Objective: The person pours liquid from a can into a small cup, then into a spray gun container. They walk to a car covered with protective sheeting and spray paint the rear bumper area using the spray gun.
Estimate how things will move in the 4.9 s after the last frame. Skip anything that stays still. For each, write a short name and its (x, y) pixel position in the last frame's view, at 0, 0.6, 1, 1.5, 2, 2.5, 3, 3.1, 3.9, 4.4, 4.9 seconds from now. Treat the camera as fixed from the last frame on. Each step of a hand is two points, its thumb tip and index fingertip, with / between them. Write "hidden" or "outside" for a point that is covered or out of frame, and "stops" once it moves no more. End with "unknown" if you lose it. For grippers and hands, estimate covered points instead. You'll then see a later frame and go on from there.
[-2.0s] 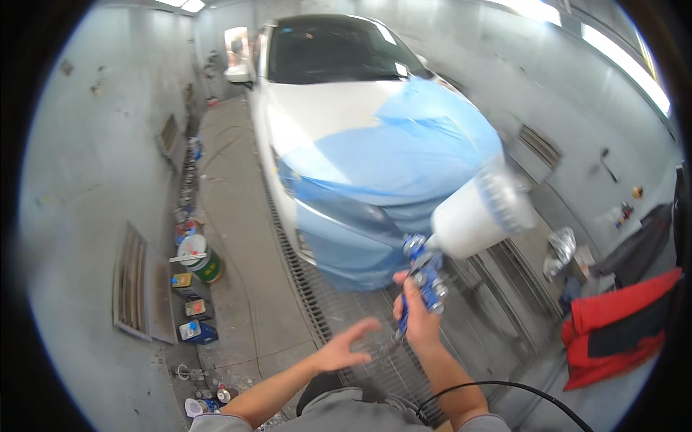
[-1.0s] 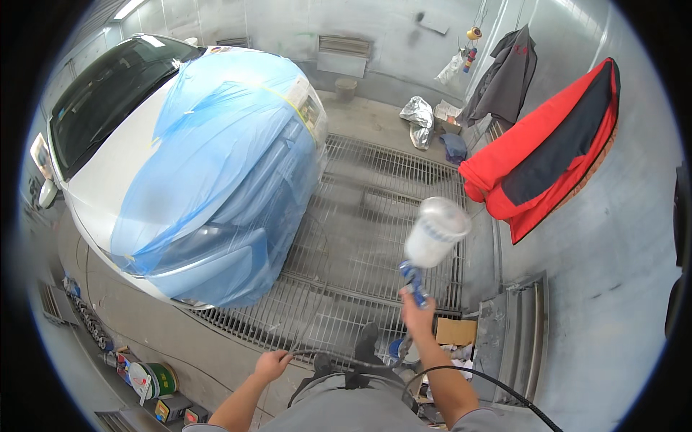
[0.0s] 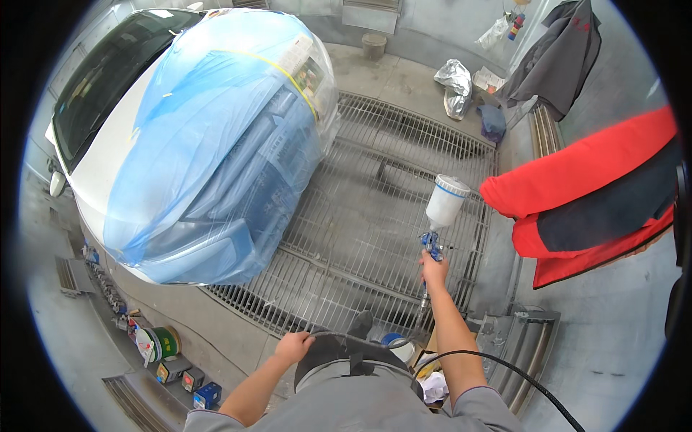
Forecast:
blue spray gun with white cup: (435, 231) (430, 201) (427, 180) (430, 163) (438, 59) (415, 7) (383, 15) (383, 22) (359, 60) (352, 70) (355, 94)
grey air hose: (351, 338) (354, 303) (350, 280) (368, 260) (402, 184) (407, 138) (414, 112) (415, 113) (381, 122) (381, 124) (402, 120)
left hand: (315, 339)/(309, 340) (316, 300)/(311, 303) (312, 276)/(308, 280) (330, 258)/(325, 264) (372, 208)/(369, 215) (400, 166)/(395, 175) (439, 127)/(442, 133) (446, 124)/(449, 129) (387, 127)/(387, 133) (388, 130)/(390, 135) (400, 129)/(398, 133)
right hand: (425, 249)/(423, 257) (420, 218)/(422, 222) (417, 195)/(418, 200) (422, 174)/(423, 179) (437, 69)/(435, 71) (415, 12)/(412, 16) (389, 21)/(385, 24) (391, 28)/(387, 30) (363, 65)/(357, 65) (357, 75)/(357, 77) (362, 98)/(363, 99)

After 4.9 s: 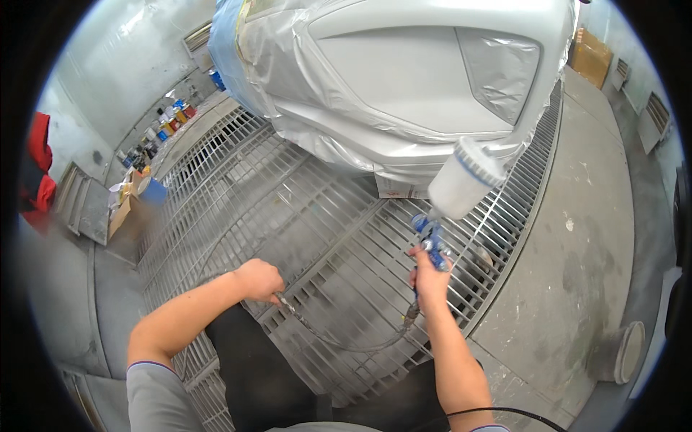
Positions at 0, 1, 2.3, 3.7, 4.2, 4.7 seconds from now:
blue spray gun with white cup: (435, 225) (299, 174) (314, 215) (317, 219) (317, 221) (309, 216)
grey air hose: (324, 340) (242, 271) (241, 285) (250, 295) hidden hidden
left hand: (279, 304)/(270, 291) (227, 270)/(241, 267) (256, 263)/(256, 258) (282, 255)/(278, 245) (255, 292)/(252, 282) (250, 292)/(248, 281)
right hand: (421, 246)/(420, 252) (276, 192)/(296, 193) (296, 224)/(296, 235) (306, 233)/(301, 243) (300, 227)/(299, 240) (299, 221)/(296, 236)

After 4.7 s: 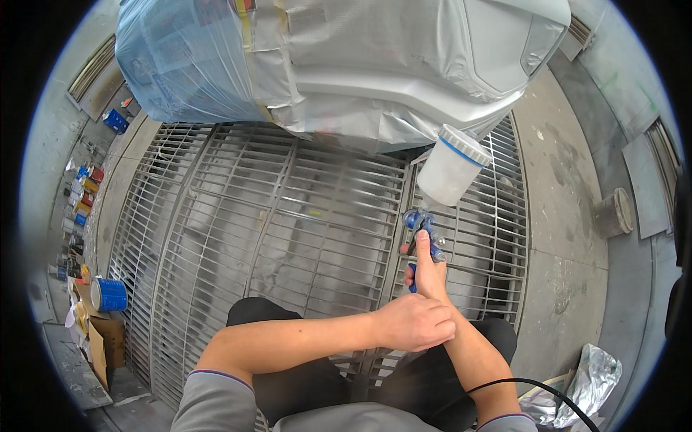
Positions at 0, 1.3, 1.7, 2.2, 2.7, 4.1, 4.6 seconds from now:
blue spray gun with white cup: (426, 216) (482, 196) (556, 199) (493, 187) (436, 134) (434, 124) (376, 103)
grey air hose: hidden (375, 339) (337, 271) (361, 343) (353, 354) (342, 337) (351, 334)
left hand: (449, 336)/(436, 330) (343, 357)/(339, 348) (277, 280)/(271, 278) (323, 324)/(324, 316) (329, 342)/(321, 325) (313, 323)/(320, 324) (331, 329)/(329, 324)
right hand: (424, 228)/(412, 247) (484, 213)/(460, 215) (533, 204)/(522, 204) (470, 211)/(466, 210) (415, 168)/(415, 167) (410, 150)/(409, 156) (356, 133)/(359, 143)

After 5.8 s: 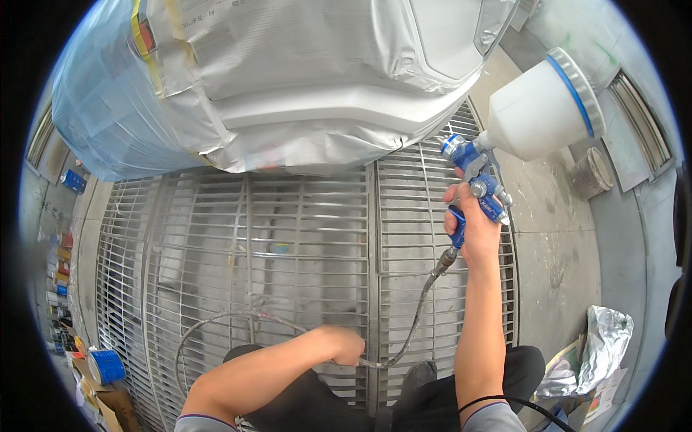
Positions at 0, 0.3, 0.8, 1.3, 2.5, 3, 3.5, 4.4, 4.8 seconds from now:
blue spray gun with white cup: (478, 158) (510, 183) (370, 200) (358, 194) (454, 200) (493, 198) (362, 215) (459, 186) (520, 154)
grey air hose: (373, 364) (368, 363) (352, 370) (276, 333) (282, 335) (295, 331) (290, 344) (309, 340) (440, 320)
left hand: (354, 366)/(348, 360) (348, 363)/(337, 357) (319, 367)/(325, 366) (319, 370)/(326, 364) (320, 368)/(328, 365) (329, 366)/(336, 364) (325, 386)/(334, 384) (362, 366)/(364, 364) (414, 334)/(408, 332)
right hand: (463, 183)/(459, 173) (489, 193)/(482, 204) (349, 225)/(353, 229) (331, 219)/(335, 223) (435, 212)/(435, 205) (474, 213)/(473, 211) (336, 245)/(344, 231) (442, 214)/(434, 198) (509, 166)/(500, 170)

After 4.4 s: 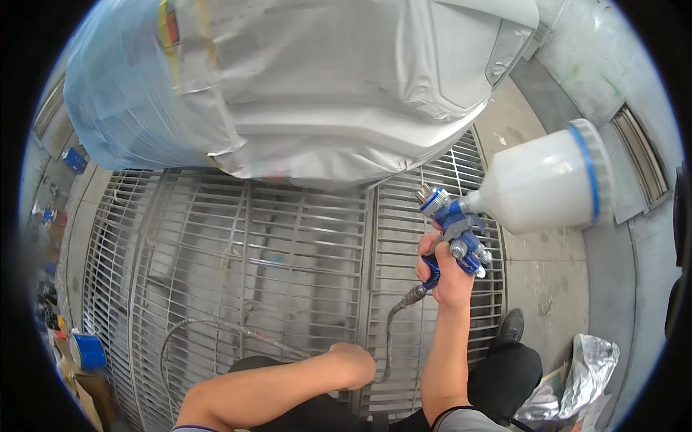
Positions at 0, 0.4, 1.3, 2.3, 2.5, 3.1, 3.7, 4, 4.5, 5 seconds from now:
blue spray gun with white cup: (458, 214) (518, 185) (600, 116) (551, 149) (552, 147) (647, 83) hidden (615, 23) outside (593, 0)
grey air hose: (297, 350) (427, 340) (450, 291) (555, 263) (553, 262) (537, 231) (536, 216) (547, 222) (555, 226) (554, 207)
left hand: (348, 379)/(350, 378) (401, 352)/(394, 350) (421, 366)/(414, 369) (578, 190)/(581, 188) (584, 191)/(587, 190) (527, 268)/(520, 278) (520, 259)/(513, 261) (529, 257)/(525, 257) (539, 251)/(535, 247) (541, 240)/(536, 237)
right hand: (440, 240)/(433, 224) (507, 196)/(497, 199) (598, 136)/(589, 130) (549, 186)/(549, 181) (549, 187)/(550, 181) (656, 98)/(636, 83) unknown

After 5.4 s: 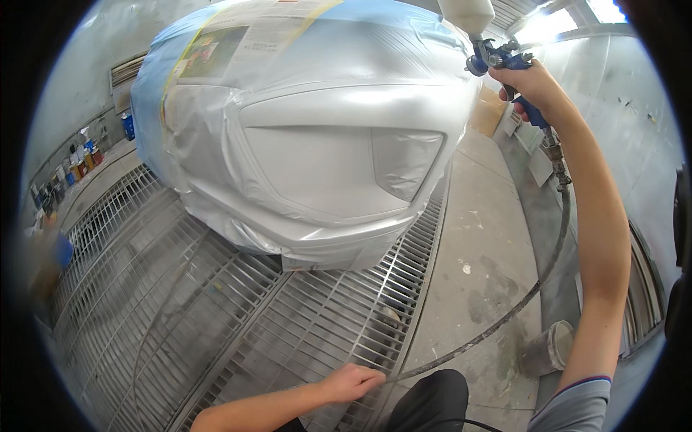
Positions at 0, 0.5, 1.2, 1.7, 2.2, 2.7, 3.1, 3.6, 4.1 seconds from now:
blue spray gun with white cup: (487, 56) (352, 21) (346, 49) (516, 84) (513, 132) (346, 103) (211, 160) (464, 156) (515, 200)
grey air hose: (424, 368) (396, 393) (394, 397) (413, 384) (393, 379) (366, 394) (352, 391) (374, 387) (363, 333)
left hand: (380, 380)/(383, 378) (360, 397)/(364, 395) (359, 400)/(359, 400) (376, 389)/(378, 387) (362, 381)/(354, 384) (340, 393)/(330, 395) (335, 394)/(324, 397) (350, 394)/(343, 391) (337, 351)/(324, 354)
right hand: (490, 69)/(499, 80) (353, 45)/(375, 54) (355, 70)/(372, 78) (517, 99)/(515, 108) (506, 150)/(508, 167) (344, 138)/(357, 147) (224, 191)/(236, 194) (452, 182)/(452, 192) (499, 209)/(492, 217)

